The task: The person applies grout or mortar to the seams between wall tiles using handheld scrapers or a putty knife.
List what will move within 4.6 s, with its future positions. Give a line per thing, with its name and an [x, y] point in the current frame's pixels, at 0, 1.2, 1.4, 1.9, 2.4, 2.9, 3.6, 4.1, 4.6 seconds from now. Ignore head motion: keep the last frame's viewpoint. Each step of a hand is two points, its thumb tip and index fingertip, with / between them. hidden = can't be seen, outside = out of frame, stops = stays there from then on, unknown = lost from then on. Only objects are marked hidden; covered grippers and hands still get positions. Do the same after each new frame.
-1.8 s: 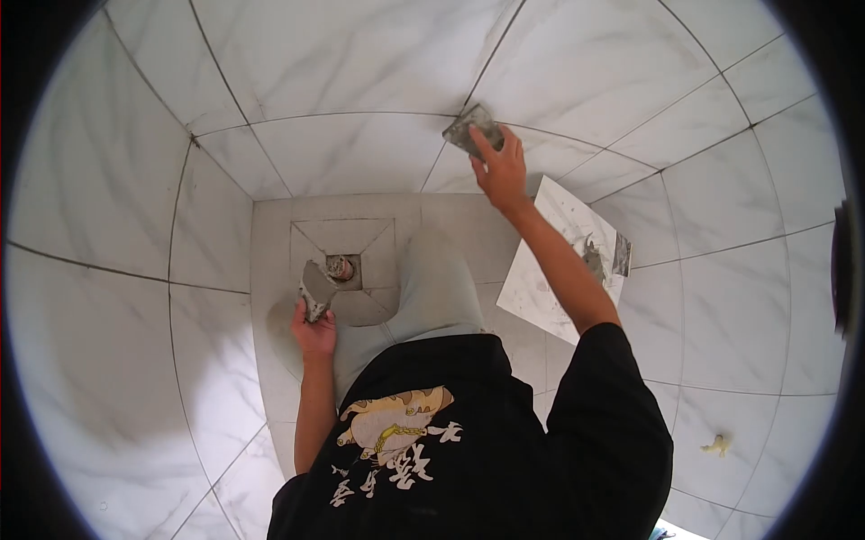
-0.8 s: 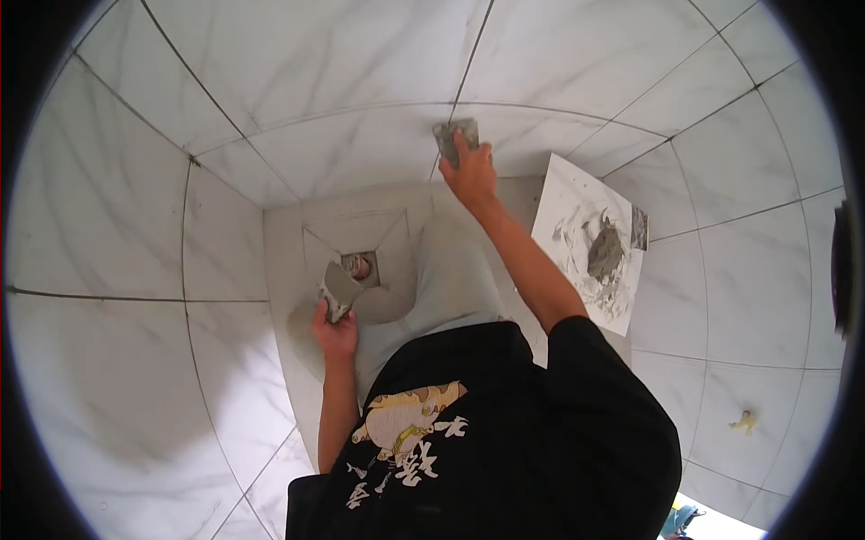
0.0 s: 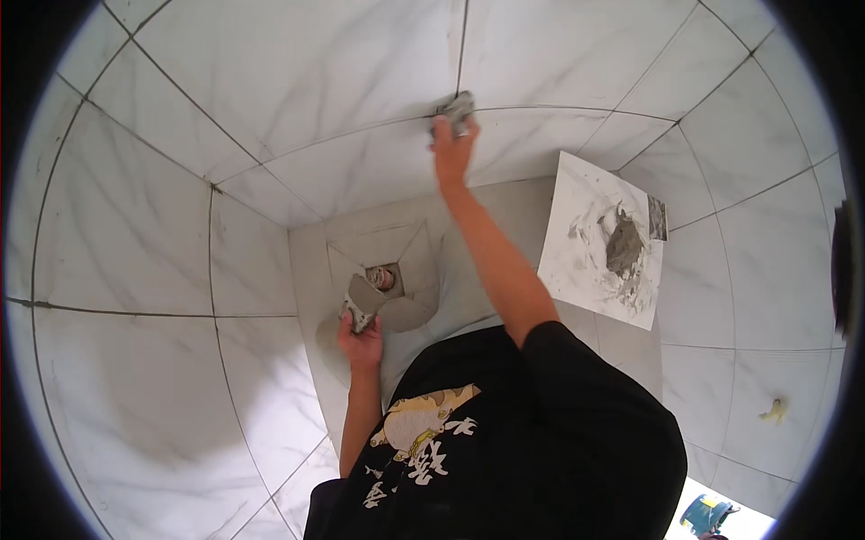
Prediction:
mortar-smeared rectangular scraper: [456, 115] [644, 272] [640, 272] [664, 270] [649, 249] [671, 251] [523, 234] [427, 204] [419, 147]
scraper loaded with grey mortar: [361, 301] [505, 266] [500, 267] [544, 264] [605, 245] [608, 245] [442, 252] [336, 309] [339, 327]
left hand: [347, 313]/[352, 303] [485, 259]/[500, 253] [480, 260]/[494, 254] [528, 252]/[536, 251] [595, 234]/[599, 227] [584, 234]/[597, 235] [416, 239]/[435, 232] [319, 318]/[326, 307] [326, 330]/[332, 321]
right hand: [432, 126]/[455, 122] [637, 291]/[643, 266] [642, 288]/[642, 263] [670, 277]/[660, 263] [646, 283]/[652, 245] [678, 287]/[670, 236] [557, 276]/[530, 238] [443, 199]/[424, 194] [405, 166]/[428, 143]

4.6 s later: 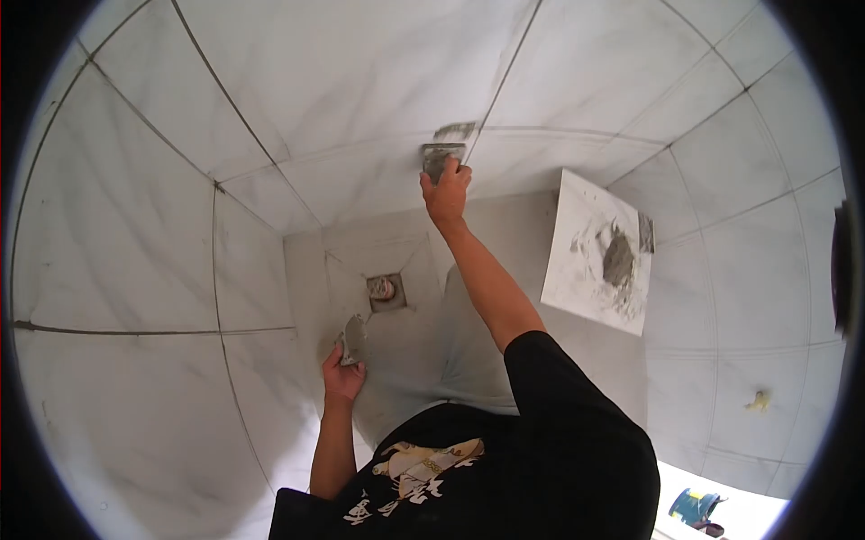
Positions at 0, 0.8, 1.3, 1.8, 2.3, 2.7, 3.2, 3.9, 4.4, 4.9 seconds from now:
mortar-smeared rectangular scraper: [442, 159] [409, 160] [455, 149] [401, 149] [443, 144] [357, 171] [440, 163] [352, 157] [457, 148] [299, 191]
scraper loaded with grey mortar: [351, 340] [344, 362] stops
left hand: [338, 343]/[344, 334] [329, 367]/[339, 358] stops
right hand: [426, 178]/[451, 156] [392, 176]/[429, 151] [446, 133]/[459, 138] [380, 170]/[414, 145] [425, 140]/[443, 138] [338, 189]/[368, 157] [423, 165]/[445, 155] [336, 184]/[359, 152] [448, 141]/[459, 143] [283, 210]/[310, 177]

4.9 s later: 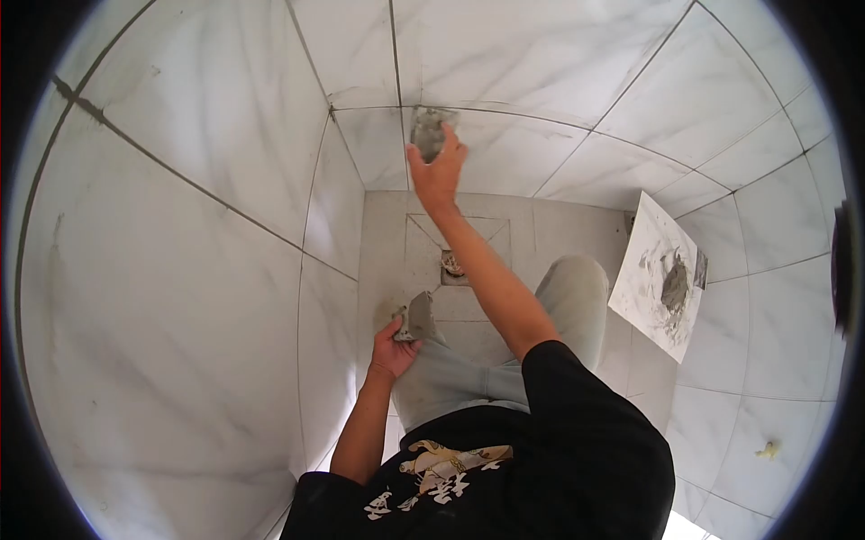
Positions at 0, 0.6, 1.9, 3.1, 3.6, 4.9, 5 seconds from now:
mortar-smeared rectangular scraper: [430, 134] [531, 143] [508, 297] [453, 135] [392, 148] [406, 191] [402, 188]
scraper loaded with grey mortar: [415, 317] [412, 317] [443, 308] [403, 316] [406, 313] [389, 303] [389, 306]
left hand: [397, 318]/[409, 312] [396, 319]/[407, 311] [418, 296]/[430, 286] [387, 319]/[395, 311] [387, 317]/[395, 311] [372, 305]/[385, 296] [372, 307]/[385, 298]
right hand: [409, 147]/[444, 124] [509, 139]/[527, 139] [534, 321]/[494, 304] [431, 129]/[456, 129] [379, 149]/[410, 138] [406, 190]/[407, 190] [397, 187]/[404, 186]

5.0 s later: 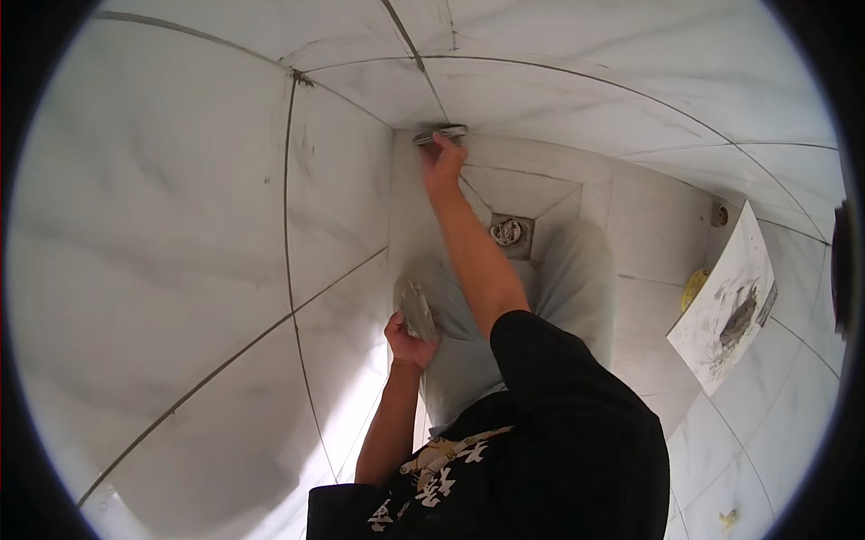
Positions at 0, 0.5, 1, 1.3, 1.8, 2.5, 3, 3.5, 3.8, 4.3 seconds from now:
mortar-smeared rectangular scraper: [441, 135] [445, 149] [438, 144] [451, 148] [450, 147] [462, 147] [478, 142] [456, 144] [440, 134] [598, 354]
scraper loaded with grey mortar: [418, 310] [418, 313] [419, 313] [418, 311] [421, 315] [423, 312] [428, 306] [423, 311] [429, 312] [478, 342]
left hand: [397, 311]/[413, 300] [398, 312]/[416, 300] [399, 310]/[417, 301] [400, 311]/[419, 301] [401, 312]/[418, 302] [405, 312]/[420, 300] [408, 307]/[424, 294] [403, 311]/[421, 294] [406, 310]/[421, 297] [442, 343]/[457, 327]
right hand: [433, 136]/[444, 130] [463, 150]/[449, 138] [457, 145]/[443, 133] [468, 149]/[455, 137] [465, 151]/[450, 138] [480, 154]/[459, 139] [491, 143]/[472, 132] [472, 141]/[457, 130] [465, 137]/[443, 123] [617, 373]/[587, 332]

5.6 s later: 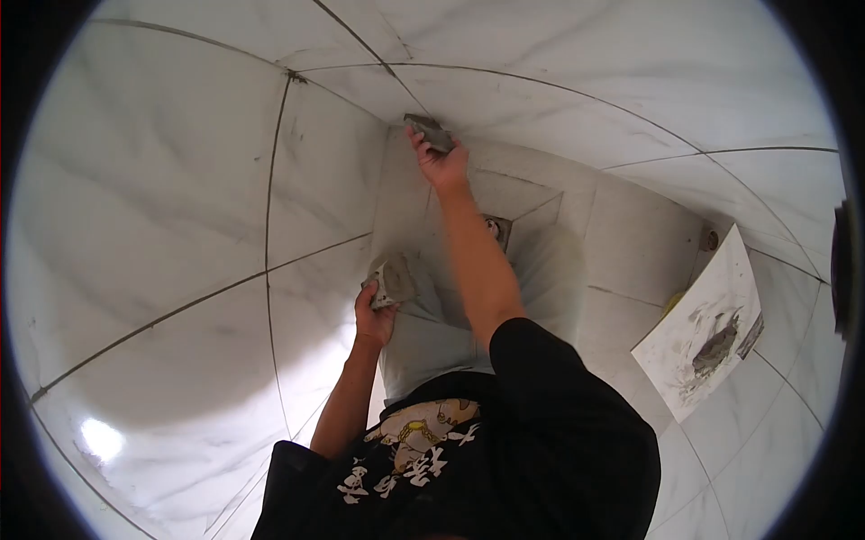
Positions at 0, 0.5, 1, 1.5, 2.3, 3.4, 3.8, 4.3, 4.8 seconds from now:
mortar-smeared rectangular scraper: [430, 132] [424, 130] [432, 148] [393, 121] [436, 167] [423, 102] [447, 171] [434, 143] [422, 128]
right hand: [448, 135]/[422, 123] [447, 132]/[418, 122] [447, 145]/[429, 135] [422, 127]/[399, 111] [459, 158]/[436, 149] [447, 104]/[422, 94] [475, 163]/[443, 152] [449, 136]/[433, 128] [443, 122]/[424, 112]

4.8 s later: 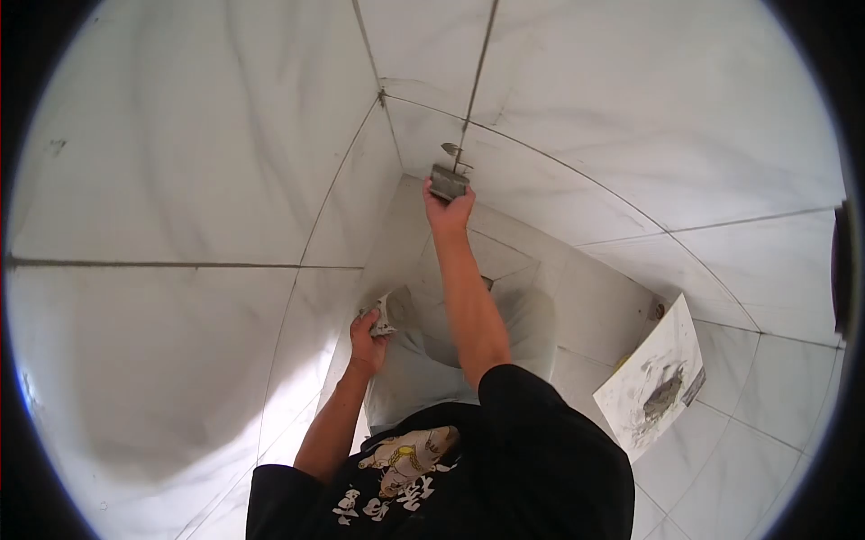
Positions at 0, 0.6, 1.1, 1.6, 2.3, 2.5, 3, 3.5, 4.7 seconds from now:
mortar-smeared rectangular scraper: [449, 182] [464, 233] [450, 199] [448, 187] [476, 229] [459, 179] [475, 173] [464, 187] [422, 171]
right hand: [468, 182]/[454, 169] [484, 227]/[461, 219] [465, 196]/[454, 189] [467, 187]/[451, 175] [480, 235]/[481, 202] [463, 205]/[458, 171] [472, 206]/[470, 179] [476, 181]/[468, 177] [457, 169]/[439, 155]

